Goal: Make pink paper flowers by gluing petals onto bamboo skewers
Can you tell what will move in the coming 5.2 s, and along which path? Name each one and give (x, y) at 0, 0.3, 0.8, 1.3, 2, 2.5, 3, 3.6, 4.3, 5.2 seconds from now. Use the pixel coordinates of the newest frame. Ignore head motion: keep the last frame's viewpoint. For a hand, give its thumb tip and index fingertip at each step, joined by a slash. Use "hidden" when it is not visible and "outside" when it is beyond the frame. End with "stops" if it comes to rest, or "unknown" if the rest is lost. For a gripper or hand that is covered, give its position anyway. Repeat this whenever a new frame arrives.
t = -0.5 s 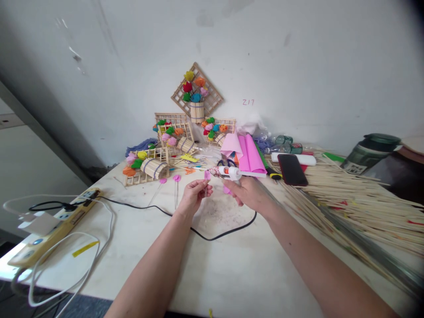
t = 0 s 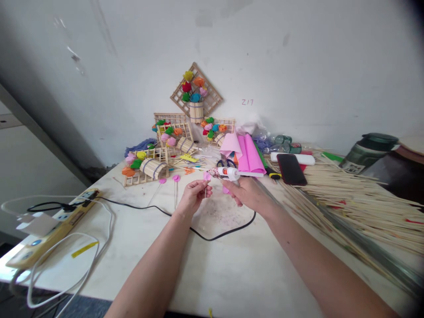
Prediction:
white hot glue gun: (231, 174) (231, 172) (208, 202) (225, 207) stops
pink paper flower on a skewer: (206, 178) (196, 173) (185, 167) (196, 171) (206, 176) (217, 180) (221, 183) (221, 184) (221, 181) (225, 181)
pink paper petal: hidden hidden hidden (229, 188) (228, 187) (233, 173) (223, 181) (222, 181) (222, 179) (225, 179)
left hand: (207, 183)/(208, 184) (198, 178)/(199, 177) (189, 173)/(189, 172) (198, 177)/(199, 176) (206, 181)/(207, 182) (217, 186)/(217, 188) (221, 189)/(221, 192) (222, 189)/(222, 192) (221, 189)/(222, 190) (226, 192)/(225, 193)
right hand: (224, 181)/(227, 190) (225, 179)/(226, 183) (214, 206)/(216, 200) (236, 182)/(234, 185) (231, 184)/(231, 186) (237, 172)/(238, 174) (227, 179)/(229, 183) (225, 179)/(228, 183) (221, 181)/(221, 186) (223, 181)/(225, 185)

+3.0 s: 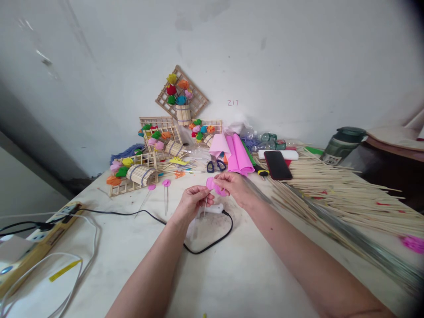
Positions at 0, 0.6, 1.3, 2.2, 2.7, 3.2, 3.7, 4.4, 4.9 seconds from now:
pink paper flower on a skewer: (209, 185) (210, 186) (209, 183) (214, 183) (216, 184) stops
pink paper petal: (211, 183) (211, 183) (210, 181) (214, 181) (216, 182) (216, 187) (217, 187) (219, 181) (219, 185)
left hand: (210, 191)/(210, 194) (211, 191)/(212, 193) (209, 191)/(211, 192) (215, 193)/(215, 194) (216, 195)/(216, 196) (216, 195)/(216, 197) (217, 196)/(216, 198) (216, 197)/(215, 201) (218, 198)/(216, 202)
right hand: (215, 181)/(218, 184) (214, 181)/(217, 185) (209, 183)/(210, 188) (212, 183)/(214, 187) (212, 185)/(215, 188) (214, 182)/(215, 185) (215, 183)/(215, 184) (214, 186)/(217, 191) (216, 181)/(218, 186)

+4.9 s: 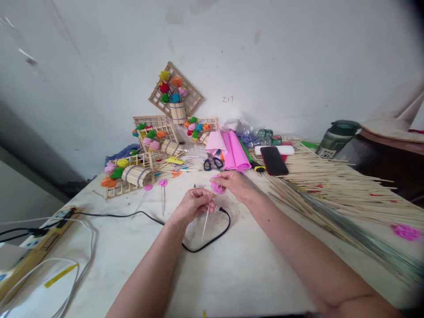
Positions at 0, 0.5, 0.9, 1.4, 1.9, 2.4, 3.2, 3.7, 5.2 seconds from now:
pink paper flower on a skewer: (215, 184) (215, 185) (215, 184) (214, 184) (217, 181) (216, 184) (193, 190) (162, 171) (160, 184)
pink paper petal: (215, 183) (215, 184) (215, 183) (214, 183) (217, 179) (216, 182) (180, 172) (162, 168) hidden
left hand: (214, 196)/(213, 200) (215, 197)/(214, 202) (215, 196)/(213, 200) (214, 195)/(212, 199) (216, 199)/(215, 203) (217, 201)/(214, 204) (196, 186)/(196, 190) (165, 186)/(166, 188) (210, 174)/(211, 187)
right hand: (212, 179)/(214, 184) (214, 178)/(215, 184) (215, 177)/(212, 179) (212, 178)/(212, 183) (216, 171)/(216, 180) (216, 173)/(218, 184) (209, 199)/(209, 205) (224, 176)/(226, 181) (218, 184)/(219, 186)

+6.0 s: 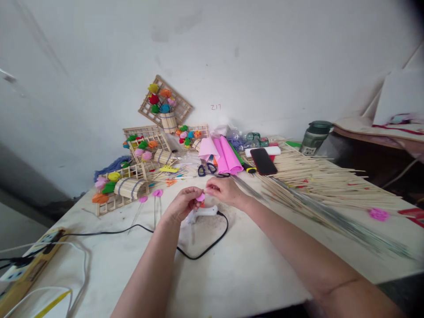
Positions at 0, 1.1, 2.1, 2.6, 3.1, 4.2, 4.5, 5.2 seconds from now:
pink paper petal: (201, 197) (208, 189) (211, 188) (210, 187) (210, 187) (210, 188) (210, 188) (215, 190)
bamboo skewer: hidden hidden hidden hidden (244, 181) (242, 172) (240, 167) (214, 176)
left hand: (203, 193)/(202, 195) (213, 189)/(212, 193) (214, 188)/(213, 192) (214, 188)/(213, 192) (213, 187)/(212, 192) (214, 188)/(212, 193) (214, 188)/(213, 192) (220, 194)/(219, 198)
right hand: (207, 190)/(208, 191) (211, 185)/(212, 189) (246, 182)/(245, 182) (245, 182)/(242, 180) (248, 181)/(246, 182) (246, 171)/(243, 172) (244, 166)/(242, 167) (214, 184)/(215, 184)

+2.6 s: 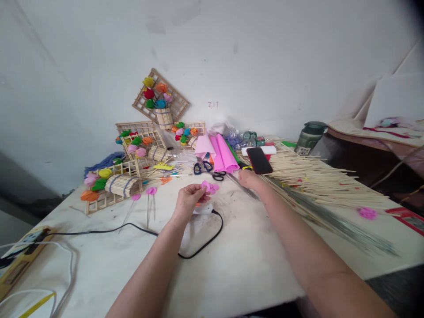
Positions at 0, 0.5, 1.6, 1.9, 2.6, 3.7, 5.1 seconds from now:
bamboo skewer: hidden (240, 180) (238, 171) (236, 165) (210, 174) (212, 177) (207, 180)
left hand: (209, 186)/(208, 191) (209, 185)/(207, 190) (210, 186)/(208, 191) (209, 186)/(208, 191) (215, 193)/(214, 197) (216, 196)/(217, 199) (201, 184)/(202, 186)
right hand: (241, 181)/(238, 179) (244, 180)/(241, 180) (242, 170)/(239, 171) (240, 165)/(238, 166) (210, 183)/(211, 182) (212, 177)/(212, 175) (210, 178)/(210, 181)

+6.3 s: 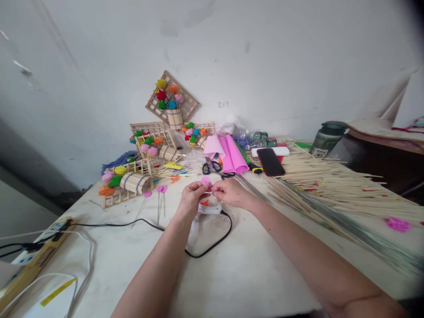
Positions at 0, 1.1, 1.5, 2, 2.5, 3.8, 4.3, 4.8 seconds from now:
white hot glue gun: (205, 209) (205, 209) (205, 209) (205, 209) (205, 209) (205, 209) (195, 208) (208, 177)
pink paper petal: (206, 181) (216, 190) (217, 185) (217, 185) (216, 183) (201, 176) (180, 167) (176, 169)
bamboo skewer: (209, 193) (212, 194) (214, 194) (214, 195) (214, 195) (199, 187) (181, 179) (177, 181)
left hand: (210, 185)/(209, 187) (219, 190)/(219, 195) (220, 190)/(218, 195) (219, 189)/(218, 193) (219, 189)/(217, 192) (204, 181)/(203, 186) (187, 175)/(186, 177) (181, 174)/(180, 177)
right hand: (217, 193)/(218, 198) (215, 184)/(218, 187) (216, 178)/(218, 185) (215, 181)/(217, 185) (215, 179)/(217, 185) (211, 200)/(213, 198) (209, 213)/(204, 201) (212, 189)/(214, 181)

